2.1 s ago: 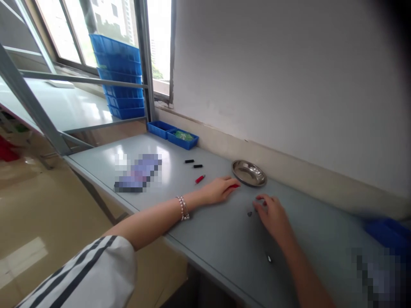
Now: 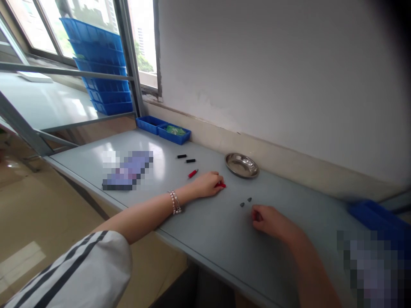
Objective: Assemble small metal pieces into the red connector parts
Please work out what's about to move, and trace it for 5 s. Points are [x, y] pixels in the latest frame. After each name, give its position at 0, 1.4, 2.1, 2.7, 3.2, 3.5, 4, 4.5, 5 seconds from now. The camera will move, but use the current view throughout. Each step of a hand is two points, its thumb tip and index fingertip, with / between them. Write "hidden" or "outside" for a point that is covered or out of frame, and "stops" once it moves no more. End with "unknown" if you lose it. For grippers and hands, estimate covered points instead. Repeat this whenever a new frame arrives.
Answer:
red connector sleeve: [222, 185] hidden [200, 179] stops
red connector sleeve: [193, 174] hidden [237, 195] [238, 192] [238, 189] [237, 188] stops
left hand: [222, 188]/[222, 186] [195, 176]/[196, 175] [236, 199]/[240, 195] [238, 195]/[240, 193] [237, 192]/[239, 190] [236, 191]/[239, 188] [237, 191]/[238, 189] [236, 190]/[238, 188] [236, 188]/[237, 186]
right hand: [259, 224]/[257, 225] [260, 223]/[259, 223] [242, 188]/[245, 203] [245, 188]/[249, 202] [246, 187]/[249, 202] [244, 188]/[244, 196] [245, 188]/[245, 195] [245, 188]/[243, 193] [249, 188]/[246, 192]

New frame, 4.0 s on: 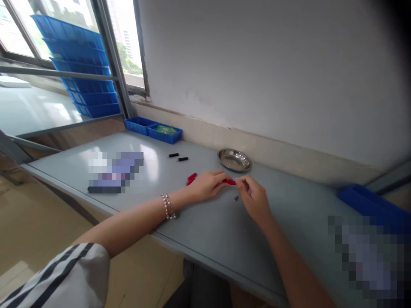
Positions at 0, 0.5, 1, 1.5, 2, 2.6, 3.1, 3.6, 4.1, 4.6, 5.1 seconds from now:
red connector sleeve: [230, 181] [229, 181] [229, 179] [200, 165] [199, 169] hidden hidden hidden [192, 167] stops
red connector sleeve: [190, 181] [190, 181] [190, 181] [190, 181] [190, 181] [194, 174] [197, 168] [194, 167] [217, 175] [227, 185] [224, 184]
small metal cap: hidden hidden hidden hidden hidden [251, 203] [250, 204] [249, 204] [250, 203] [235, 186] [232, 185]
left hand: [230, 185]/[231, 183] [229, 184]/[231, 182] [228, 182]/[230, 180] [197, 166]/[196, 167] [195, 169]/[194, 170] [196, 179]/[193, 178] [191, 183]/[191, 180] [191, 181]/[193, 181] [217, 179]/[219, 176] [227, 190]/[232, 186] [229, 189]/[230, 187]
right hand: [237, 181]/[237, 188] [237, 181]/[236, 187] [241, 180]/[239, 185] [244, 190]/[247, 197] [239, 191]/[246, 198] [251, 196]/[256, 198] [252, 188]/[255, 192] [248, 205]/[249, 204] [253, 204]/[252, 207] [235, 184]/[237, 186] [231, 187]/[232, 185]

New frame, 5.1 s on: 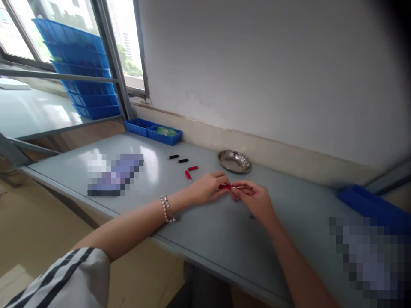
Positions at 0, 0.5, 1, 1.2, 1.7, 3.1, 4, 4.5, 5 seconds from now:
right hand: [231, 188]/[233, 187] [232, 188]/[232, 187] [233, 186]/[233, 193] [233, 188]/[231, 193] [233, 186]/[232, 189] [232, 188]/[233, 190] [233, 188]/[233, 196] [230, 190]/[233, 197] [230, 191]/[233, 201]

